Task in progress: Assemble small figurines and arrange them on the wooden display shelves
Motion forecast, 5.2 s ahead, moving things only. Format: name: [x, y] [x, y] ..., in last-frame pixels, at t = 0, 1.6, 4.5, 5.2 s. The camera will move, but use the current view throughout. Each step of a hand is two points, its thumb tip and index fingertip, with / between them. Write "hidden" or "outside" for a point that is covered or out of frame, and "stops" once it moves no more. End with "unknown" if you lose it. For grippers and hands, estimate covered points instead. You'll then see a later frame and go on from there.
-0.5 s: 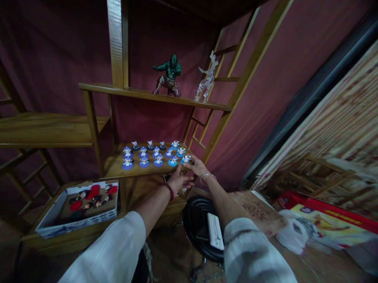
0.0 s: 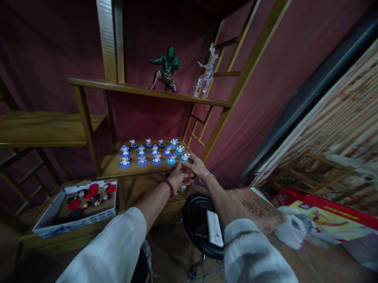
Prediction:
left hand: [190, 176]/[182, 163] [167, 193]/[168, 189] [75, 208]/[79, 204] [80, 198]/[90, 193]
right hand: [183, 162]/[184, 155] [192, 172]/[195, 166] [98, 200]/[94, 196] [97, 198]/[93, 200]

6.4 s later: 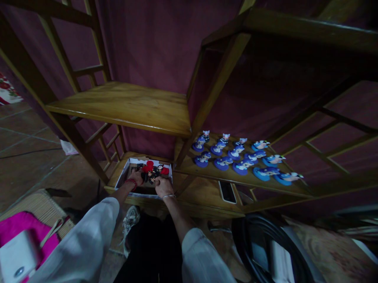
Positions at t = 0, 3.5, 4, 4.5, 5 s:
small black-haired figurine: hidden [159, 180] [158, 180] [156, 186] [160, 191]
right hand: [158, 182]/[154, 181] [156, 181]/[157, 179] [157, 180]/[156, 177] [155, 189]/[153, 184] [159, 194]/[156, 187]

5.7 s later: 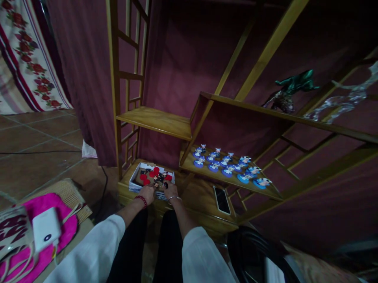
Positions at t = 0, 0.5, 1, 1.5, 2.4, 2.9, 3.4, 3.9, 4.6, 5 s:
small black-haired figurine: [165, 186] [164, 186] [163, 184] [162, 186] [166, 182] [168, 179] [171, 182] [183, 196] [185, 212] [186, 215]
round red figurine base: hidden hidden hidden hidden hidden [155, 176] [159, 182] [169, 196] [173, 216] [174, 221]
right hand: [164, 186]/[163, 183] [163, 186]/[163, 184] [163, 186]/[163, 184] [162, 186]/[163, 185] [164, 182]/[163, 180] [165, 178]/[165, 175] [168, 181]/[169, 178] [178, 196]/[181, 189] [182, 213]/[183, 203] [182, 217]/[182, 206]

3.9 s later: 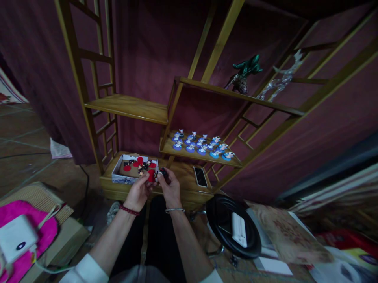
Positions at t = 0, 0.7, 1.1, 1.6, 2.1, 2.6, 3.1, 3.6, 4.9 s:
small black-haired figurine: [164, 175] [166, 186] [167, 189] [163, 188] [160, 186] [157, 181] [153, 176] [154, 171] [150, 164]
round red figurine base: [151, 176] [156, 193] [157, 196] [154, 195] [152, 193] [150, 189] [147, 185] [147, 178] [144, 172]
left hand: [150, 175]/[151, 173] [155, 188]/[158, 187] [157, 191]/[158, 191] [155, 190]/[158, 189] [153, 188]/[155, 187] [150, 185]/[151, 185] [144, 182]/[146, 182] [143, 177]/[146, 175] [141, 171]/[144, 167]
right hand: [159, 174]/[162, 169] [163, 188]/[164, 180] [163, 191]/[163, 182] [161, 190]/[161, 182] [158, 188]/[158, 180] [155, 182]/[155, 175] [149, 178]/[150, 169] [150, 175]/[151, 164] [148, 168]/[148, 159]

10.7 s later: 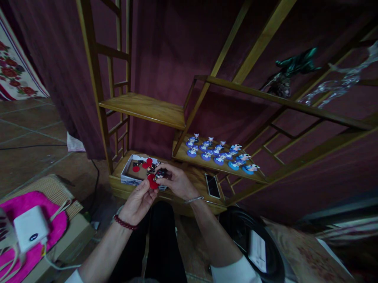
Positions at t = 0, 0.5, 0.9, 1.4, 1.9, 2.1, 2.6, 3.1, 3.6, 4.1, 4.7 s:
small black-haired figurine: [161, 174] [161, 175] [160, 176] [161, 178] [159, 181] [156, 183] [146, 184] [144, 181] [146, 183] [149, 177] [153, 179]
round red figurine base: [154, 182] [153, 184] [153, 186] [154, 187] [151, 187] [149, 189] [140, 188] [139, 187] [139, 188] [142, 184] [147, 185]
left hand: [150, 181]/[153, 180] [150, 181]/[153, 180] [150, 182]/[154, 182] [151, 185]/[152, 184] [151, 184]/[152, 183] [146, 184]/[150, 184] [138, 183]/[142, 183] [138, 183]/[141, 182] [139, 184]/[141, 183] [141, 180]/[144, 178] [144, 181]/[146, 181]
right hand: [157, 181]/[155, 171] [157, 183]/[154, 175] [157, 184]/[153, 176] [157, 185]/[155, 177] [157, 185]/[153, 179] [154, 188]/[149, 183] [145, 187]/[139, 184] [143, 184]/[139, 180] [142, 186]/[141, 179] [147, 184]/[143, 174] [151, 184]/[148, 174]

